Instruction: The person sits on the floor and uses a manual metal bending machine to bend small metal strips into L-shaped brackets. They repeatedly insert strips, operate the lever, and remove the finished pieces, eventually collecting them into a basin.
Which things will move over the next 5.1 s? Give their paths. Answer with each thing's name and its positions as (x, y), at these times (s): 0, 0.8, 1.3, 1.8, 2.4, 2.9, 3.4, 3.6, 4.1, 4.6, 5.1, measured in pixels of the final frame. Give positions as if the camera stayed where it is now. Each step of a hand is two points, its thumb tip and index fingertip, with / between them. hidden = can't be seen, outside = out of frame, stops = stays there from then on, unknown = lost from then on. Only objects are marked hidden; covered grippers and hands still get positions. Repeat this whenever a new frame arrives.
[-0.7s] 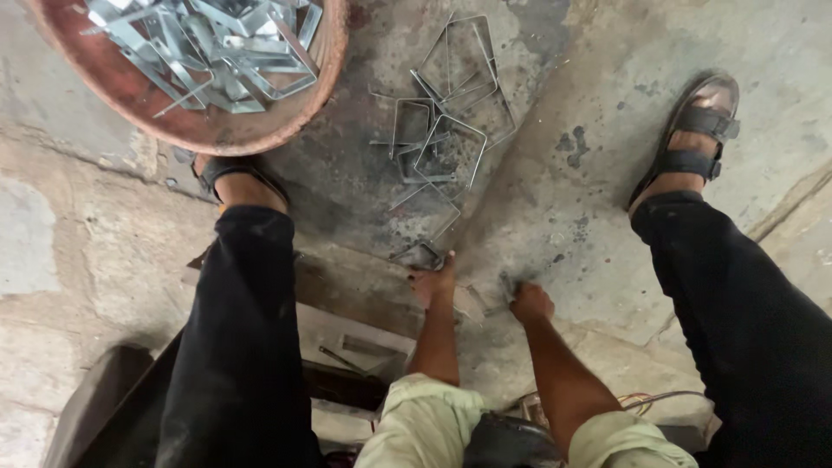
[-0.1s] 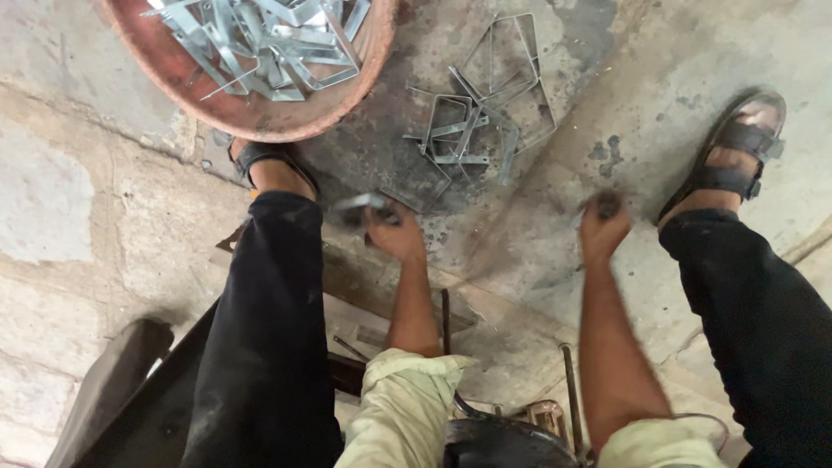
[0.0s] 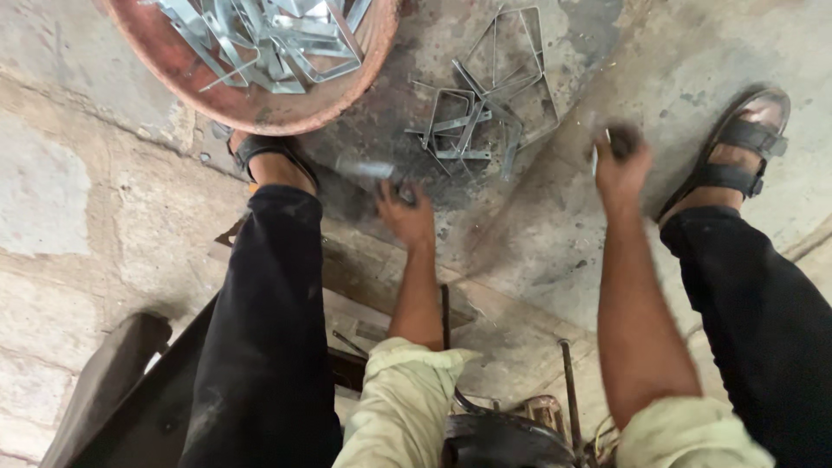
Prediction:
bunch of bent metal brackets: (374, 173) (429, 131) (448, 135) (344, 100) hidden hidden hidden hidden hidden hidden hidden
bunch of bent metal brackets: (511, 62) (535, 80) (563, 92) (473, 75) (418, 44) (472, 52) (443, 82) (448, 80) (548, 130) (451, 92) hidden
bunch of bent metal brackets: (458, 127) (458, 127) (458, 127) (458, 127) (458, 127) (404, 131) (431, 160) (446, 174) (440, 194) (35, 212) hidden
left hand: (412, 183)/(388, 179) (467, 132)/(442, 134) (478, 145)/(465, 143) (364, 127)/(342, 115) (333, 136)/(320, 130) (412, 124)/(427, 100) (430, 167)/(442, 146) (439, 187)/(468, 173) (437, 195)/(445, 180) (272, 131)/(231, 128) (419, 235)/(393, 214)
right hand: (598, 137)/(605, 133) (525, 101)/(580, 83) (555, 112)/(578, 105) (482, 96)/(507, 63) (430, 57)/(426, 47) (502, 56)/(520, 35) (443, 118)/(431, 47) (436, 110)/(449, 58) (534, 127)/(545, 111) (445, 81)/(464, 69) (433, 132)/(449, 103)

